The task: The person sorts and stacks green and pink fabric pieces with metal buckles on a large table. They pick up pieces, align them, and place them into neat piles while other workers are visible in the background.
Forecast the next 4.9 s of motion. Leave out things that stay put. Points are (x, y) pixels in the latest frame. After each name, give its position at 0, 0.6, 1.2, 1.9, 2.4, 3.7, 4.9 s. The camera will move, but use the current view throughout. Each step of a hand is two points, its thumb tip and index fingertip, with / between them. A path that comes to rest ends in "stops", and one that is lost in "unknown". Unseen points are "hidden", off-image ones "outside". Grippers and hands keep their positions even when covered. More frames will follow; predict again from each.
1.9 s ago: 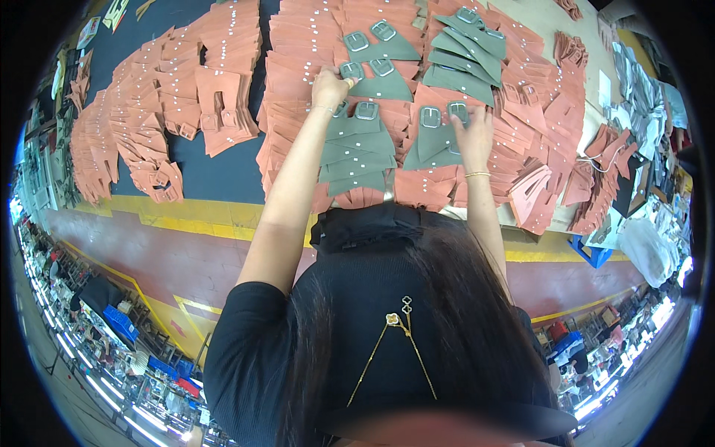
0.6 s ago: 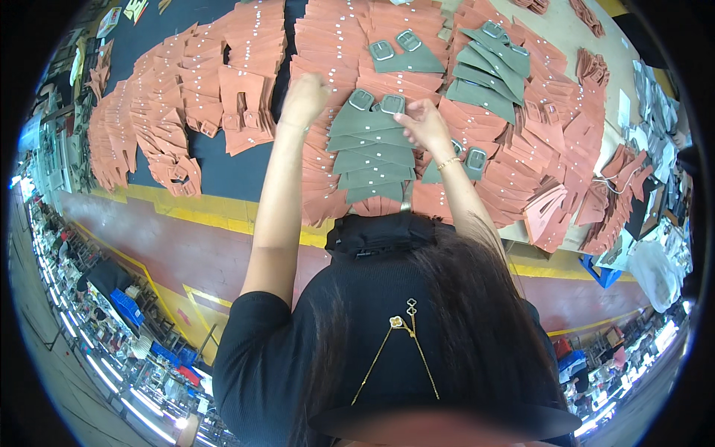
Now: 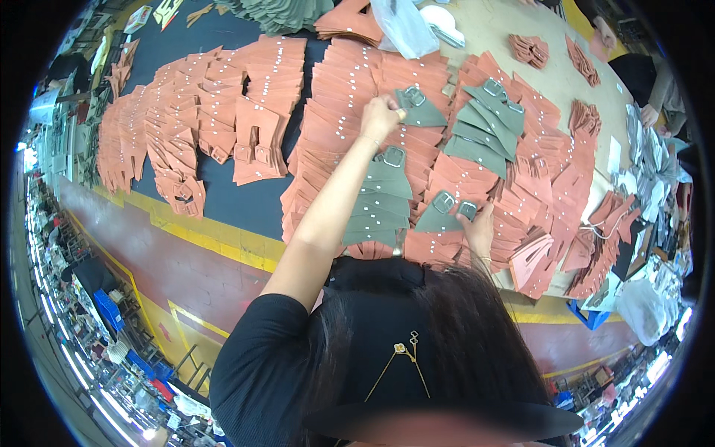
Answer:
green fabric piece with two buckles: (414, 110) (382, 158) (379, 156) hidden hidden hidden hidden
green fabric piece with two buckles: (445, 215) (444, 216) (381, 128) (363, 157) (383, 149) stops
banded bundle of green fabric pieces: hidden hidden outside outside outside outside (221, 117)
left hand: (402, 115)/(394, 112) (359, 148)/(358, 138) (352, 147)/(344, 138) (272, 257)/(272, 241) (226, 237)/(227, 219) (205, 31)/(204, 17) (191, 102)/(210, 100)
right hand: (459, 217)/(482, 205) (465, 215)/(481, 202) (422, 134)/(425, 125) (344, 164)/(358, 152) (290, 182)/(300, 167) outside outside

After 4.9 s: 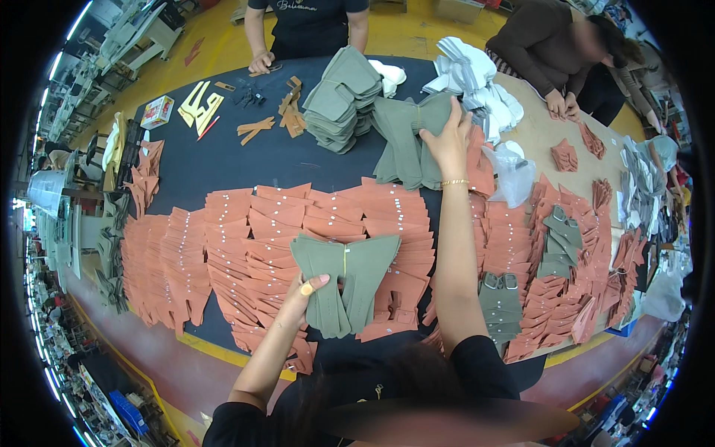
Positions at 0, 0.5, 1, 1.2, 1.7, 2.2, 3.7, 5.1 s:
banded bundle of green fabric pieces: (344, 279) (346, 269) (349, 294) (340, 295) (346, 280) (414, 156) hidden hidden
banded bundle of green fabric pieces: (413, 132) (456, 135) (366, 257) (357, 268) (361, 251) (433, 132) (419, 128) (419, 128)
stack of green fabric pieces: hidden (405, 140) (405, 140) (405, 140) (425, 131) (554, 188) (357, 414) (490, 433)
yellow rubber band: hidden (415, 117) (415, 117) (415, 117) (436, 112) (583, 188) (369, 400) (503, 401)
left hand: (327, 274)/(332, 263) (325, 263)/(330, 254) (338, 256)/(351, 250) (326, 267)/(343, 264) (325, 244)/(347, 244) (399, 122)/(410, 125) (364, 388)/(345, 377) (468, 443)/(475, 413)
right hand: (427, 131)/(458, 101) (466, 142)/(490, 122) (385, 260)/(402, 219) (423, 167)/(446, 137) (443, 128)/(473, 103) (568, 207)/(599, 204) (392, 376)/(391, 371) (490, 386)/(488, 387)

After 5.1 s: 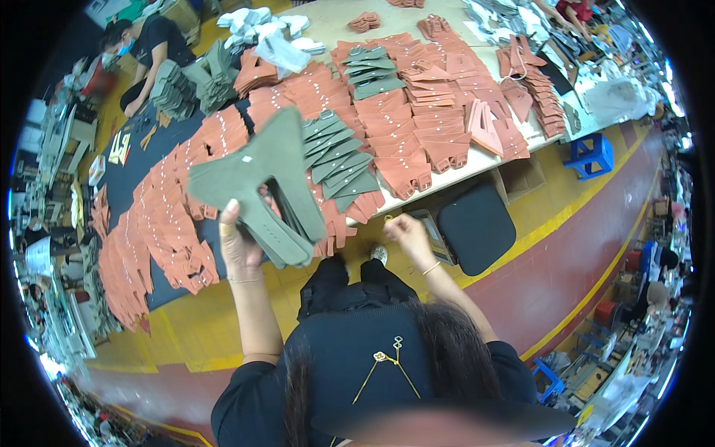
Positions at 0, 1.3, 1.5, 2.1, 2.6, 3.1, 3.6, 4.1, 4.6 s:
stack of green fabric pieces: (261, 188) (369, 159) (392, 152) (385, 121) (361, 75) (352, 127) (385, 116) stops
yellow rubber band: (389, 220) (485, 79) (485, 58) (485, 58) hidden hidden hidden hidden hidden
left hand: (232, 202)/(251, 183) (371, 167)/(369, 166) (398, 160)/(389, 152) (308, 139)/(329, 143) (351, 93)/(338, 93) (343, 118)/(338, 118) (380, 108)/(373, 109) (380, 110)/(373, 112) (381, 114)/(373, 116)
right hand: (388, 225)/(387, 227) (473, 90)/(479, 81) (438, 110)/(425, 75) (423, 112)/(403, 68) (395, 63)/(369, 69) (643, 182)/(649, 188) (653, 216)/(658, 239) (652, 216)/(661, 234) (645, 192)/(658, 203)

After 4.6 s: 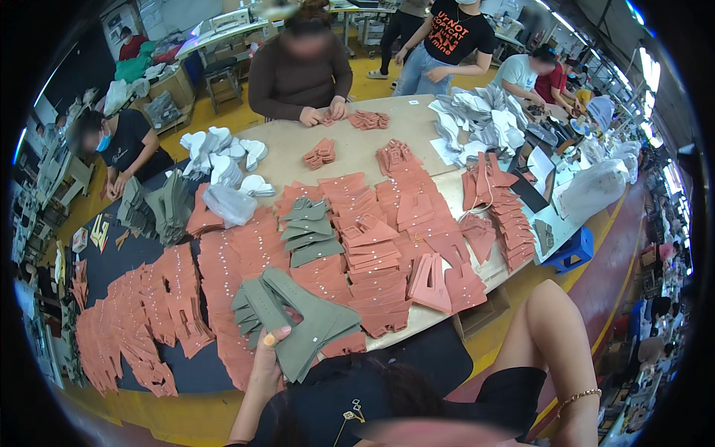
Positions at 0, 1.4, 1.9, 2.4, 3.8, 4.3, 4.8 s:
stack of green fabric pieces: (299, 320) (301, 322) (302, 323) (291, 324) (261, 317) (241, 343) (211, 346)
left hand: (287, 329)/(289, 314) (292, 330)/(294, 317) (291, 328)/(296, 319) (281, 318)/(296, 312) (269, 332)/(275, 306) (242, 355)/(245, 337) (209, 355)/(212, 343)
right hand: outside outside outside (333, 351)/(298, 314) (289, 344)/(279, 319) (273, 372)/(258, 353) (298, 333)/(288, 323)

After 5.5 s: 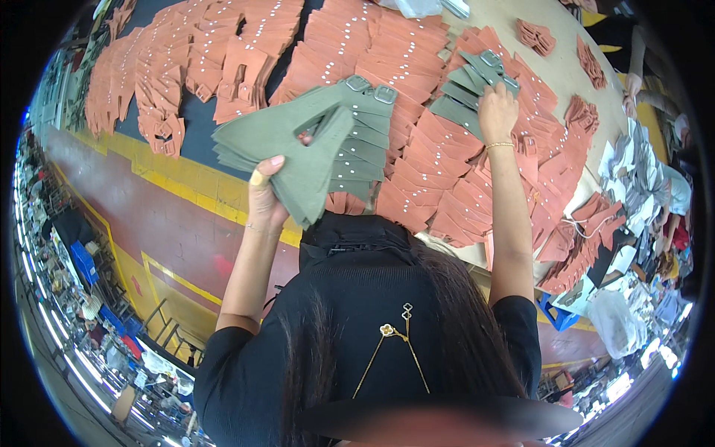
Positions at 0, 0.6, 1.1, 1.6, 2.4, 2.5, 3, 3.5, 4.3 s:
stack of green fabric pieces: (288, 148) (344, 139) (355, 161) (349, 141) (364, 104) (364, 97) (358, 86) (354, 106) (292, 165)
green fabric piece with two buckles: (493, 70) (380, 103) (359, 131) (368, 129) (520, 19) outside (478, 6) (485, 2) (485, 2)
left hand: (281, 157)/(296, 132) (344, 142)/(363, 123) (345, 153)/(376, 135) (377, 160)/(381, 135) (366, 113)/(377, 103) (364, 107)/(375, 97) (357, 92)/(362, 82) (350, 121)/(375, 92) (277, 191)/(299, 143)
right hand: (488, 95)/(490, 92) (405, 134)/(411, 124) (382, 175)/(393, 141) (389, 170)/(390, 143) (536, 26)/(532, 20) (522, 7)/(519, 1) (496, 18)/(495, 11) (498, 54)/(499, 43) (511, 118)/(510, 103)

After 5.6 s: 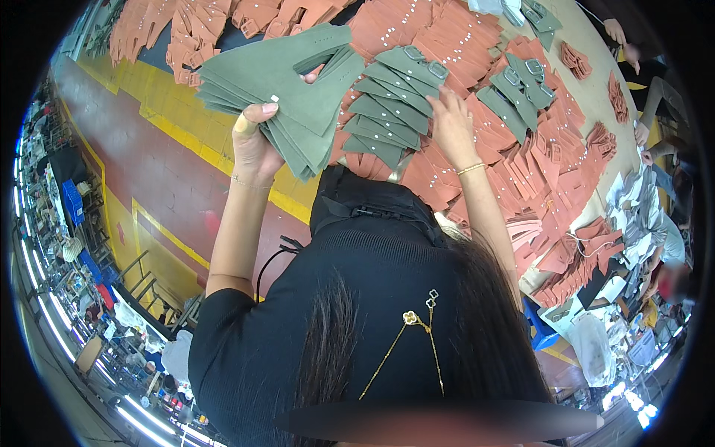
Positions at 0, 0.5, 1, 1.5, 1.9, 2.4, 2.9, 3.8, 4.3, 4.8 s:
stack of green fabric pieces: (284, 95) (288, 93) (289, 94) (289, 97) (289, 100) (276, 116) (250, 141) (246, 138) (259, 127) (273, 124)
left hand: (275, 104)/(300, 68) (279, 99)/(308, 67) (281, 103)/(310, 68) (282, 106)/(316, 74) (281, 109)/(313, 74) (267, 128)/(296, 90) (240, 152)/(268, 120) (235, 149)/(266, 118) (245, 147)/(270, 111) (258, 144)/(283, 113)
right hand: (437, 115)/(432, 99) (419, 138)/(410, 122) (408, 148)/(400, 131) (397, 169)/(394, 155) (395, 172)/(393, 160) (381, 168)/(376, 168) (375, 162)/(367, 159) (379, 151)/(391, 136) (378, 150)/(396, 137) (390, 154)/(402, 142)

